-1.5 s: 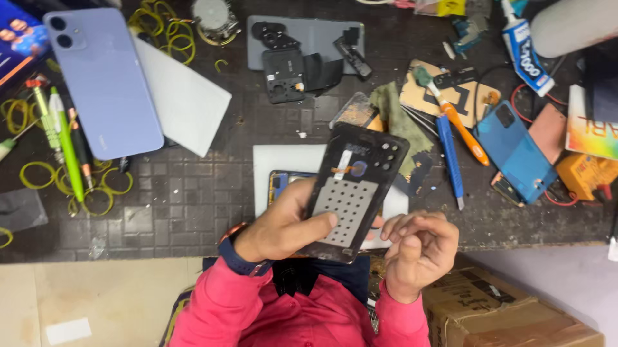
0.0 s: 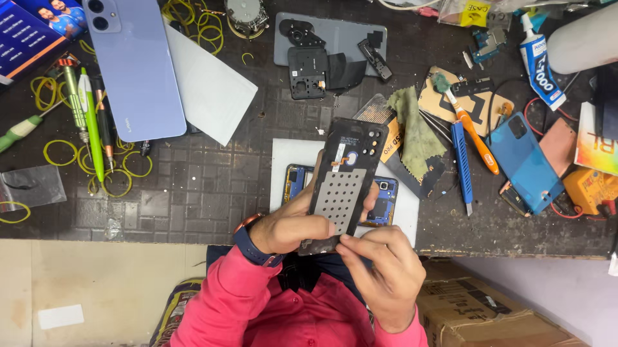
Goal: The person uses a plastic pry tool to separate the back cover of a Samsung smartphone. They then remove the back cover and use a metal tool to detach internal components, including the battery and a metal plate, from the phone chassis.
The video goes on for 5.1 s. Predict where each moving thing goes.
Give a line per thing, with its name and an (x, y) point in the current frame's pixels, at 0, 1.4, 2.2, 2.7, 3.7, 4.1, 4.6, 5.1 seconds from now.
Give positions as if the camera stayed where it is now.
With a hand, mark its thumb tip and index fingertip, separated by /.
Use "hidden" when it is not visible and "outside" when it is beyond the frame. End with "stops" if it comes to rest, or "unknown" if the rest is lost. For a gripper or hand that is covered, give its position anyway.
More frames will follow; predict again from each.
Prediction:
black phone back cover: (343, 188) (341, 199) (341, 205) (338, 203) (336, 206) (333, 196) (332, 195) (341, 193)
left hand: (323, 231)/(364, 180) (327, 235)/(370, 202) (332, 240)/(365, 218) (321, 238)/(358, 223) (330, 240)/(363, 216) (324, 233)/(361, 202) (326, 229)/(364, 203) (367, 242)/(368, 207)
right hand: (340, 247)/(351, 237) (360, 241)/(363, 242) (381, 252)/(368, 260) (508, 260)/(480, 278) (370, 256)/(367, 250) (452, 328)/(421, 319) (506, 269)/(530, 269) (340, 264)/(350, 253)

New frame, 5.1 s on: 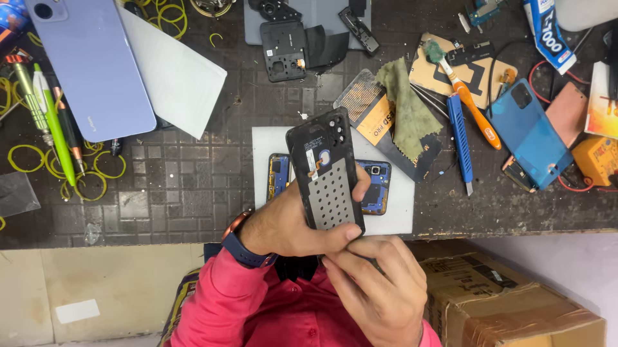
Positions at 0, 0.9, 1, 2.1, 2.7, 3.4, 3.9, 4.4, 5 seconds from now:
left hand: (356, 236)/(357, 196) (357, 233)/(356, 201) (357, 232)/(357, 198) (364, 232)/(351, 191) (363, 231)/(352, 189) (323, 214)/(355, 192) stops
right hand: (328, 257)/(337, 248) (337, 256)/(346, 244) (337, 260)/(346, 243) (333, 255)/(344, 252) (333, 252)/(347, 254) (326, 255)/(334, 243) (322, 244)/(327, 233) (325, 257)/(328, 238) (316, 253)/(321, 245)

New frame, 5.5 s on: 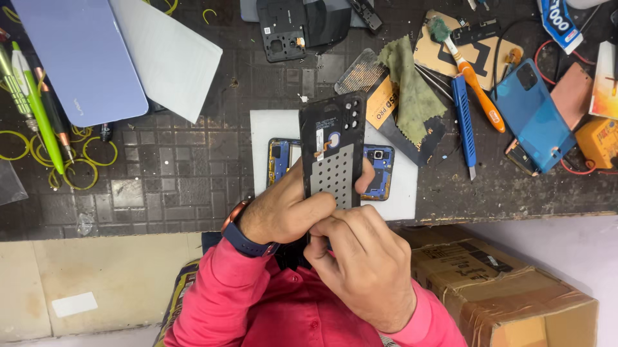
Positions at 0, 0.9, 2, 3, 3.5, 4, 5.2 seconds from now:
black phone back cover: (332, 166) (319, 168) (318, 173) (355, 225) (380, 243) (399, 245) (386, 232)
left hand: (324, 199)/(356, 185) (315, 204)/(351, 187) (312, 207)/(352, 184) (343, 233)/(360, 196) (353, 196)/(340, 197) (349, 190)/(346, 195) (361, 186)/(360, 181)
right hand: (320, 233)/(323, 227) (427, 238)/(420, 241) (432, 275)/(435, 284) (350, 249)/(363, 225) (378, 260)/(392, 244) (396, 266)/(411, 252) (380, 253)/(396, 235)

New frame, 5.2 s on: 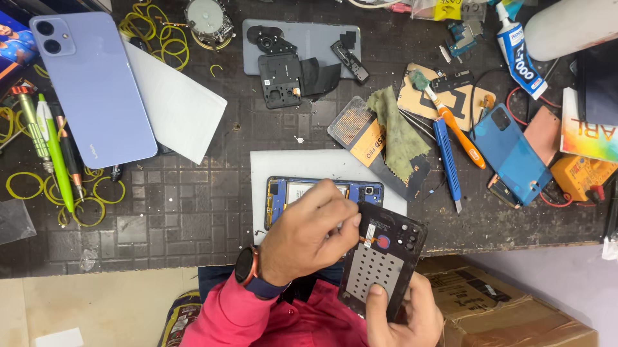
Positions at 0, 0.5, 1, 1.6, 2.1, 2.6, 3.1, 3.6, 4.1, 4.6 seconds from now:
black phone back cover: (380, 263) (381, 267) (426, 252) (407, 259) (375, 268) (378, 276) (378, 263) (416, 253) (421, 212) (406, 191)
left hand: (355, 220)/(354, 215) (348, 242)/(341, 241) (311, 256)/(297, 253) (170, 238)/(201, 237) (325, 234)/(314, 206) (324, 240)/(313, 239) (307, 239)/(286, 248) (326, 242)/(320, 224) (332, 222)/(328, 224) (321, 221)/(317, 214)
right hand: (377, 284)/(391, 266) (375, 283)/(392, 263) (421, 272)/(436, 252) (405, 279)/(414, 259) (391, 285)/(391, 265) (397, 290)/(400, 271) (410, 273)/(430, 260) (463, 227)/(464, 223) (404, 233)/(411, 205) (400, 214)/(394, 199)

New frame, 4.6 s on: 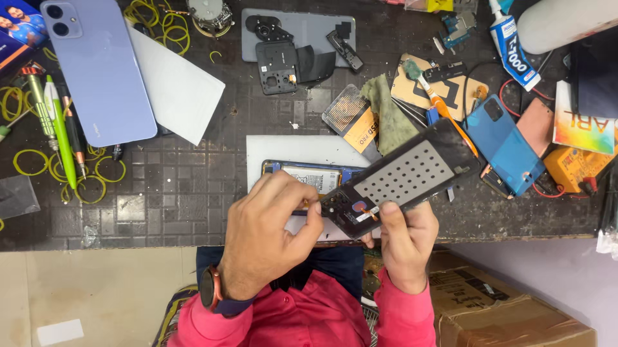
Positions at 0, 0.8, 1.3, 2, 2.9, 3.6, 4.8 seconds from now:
black phone back cover: (398, 179) (407, 215) (394, 230) (416, 229) (396, 306) (406, 260) (411, 256)
left hand: (314, 206)/(310, 199) (323, 231)/(307, 232) (298, 230)/(285, 233) (319, 274)/(304, 262) (333, 256)/(326, 250) (330, 256)/(314, 249) (349, 259)/(344, 248)
right hand: (392, 203)/(387, 189) (387, 239)/(384, 235) (390, 250)/(387, 233) (412, 252)/(413, 230) (387, 301)/(391, 293) (394, 280)/(394, 265) (391, 275)/(395, 260)

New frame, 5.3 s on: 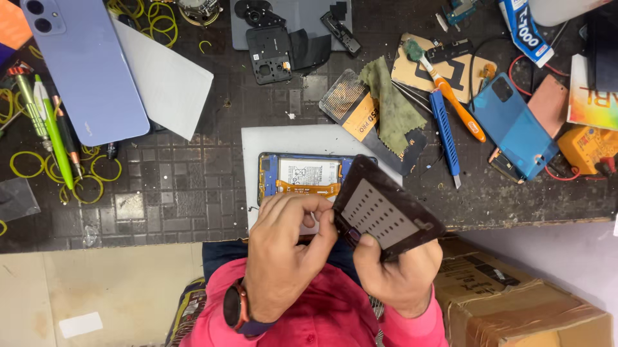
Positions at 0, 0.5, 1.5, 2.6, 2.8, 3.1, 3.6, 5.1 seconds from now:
black phone back cover: (381, 212) (382, 207) (406, 200) (407, 204) (406, 204) (391, 208) (339, 185) (310, 161)
metal tweezers: (412, 97) (412, 97) (412, 97) (412, 97) (412, 97) (412, 97) (412, 97) (573, 106)
left hand: (329, 217)/(321, 206) (334, 207)/(327, 196) (342, 217)/(334, 209) (334, 213)/(325, 212) (331, 215)/(323, 214) (300, 213)/(305, 219) (304, 215)/(302, 202) (328, 136)/(339, 120)
right hand: (371, 229)/(376, 211) (368, 224)/(371, 209) (394, 224)/(393, 206) (384, 227)/(380, 215) (388, 226)/(388, 211) (391, 231)/(389, 210) (428, 167)/(428, 146) (539, 104)/(563, 91)

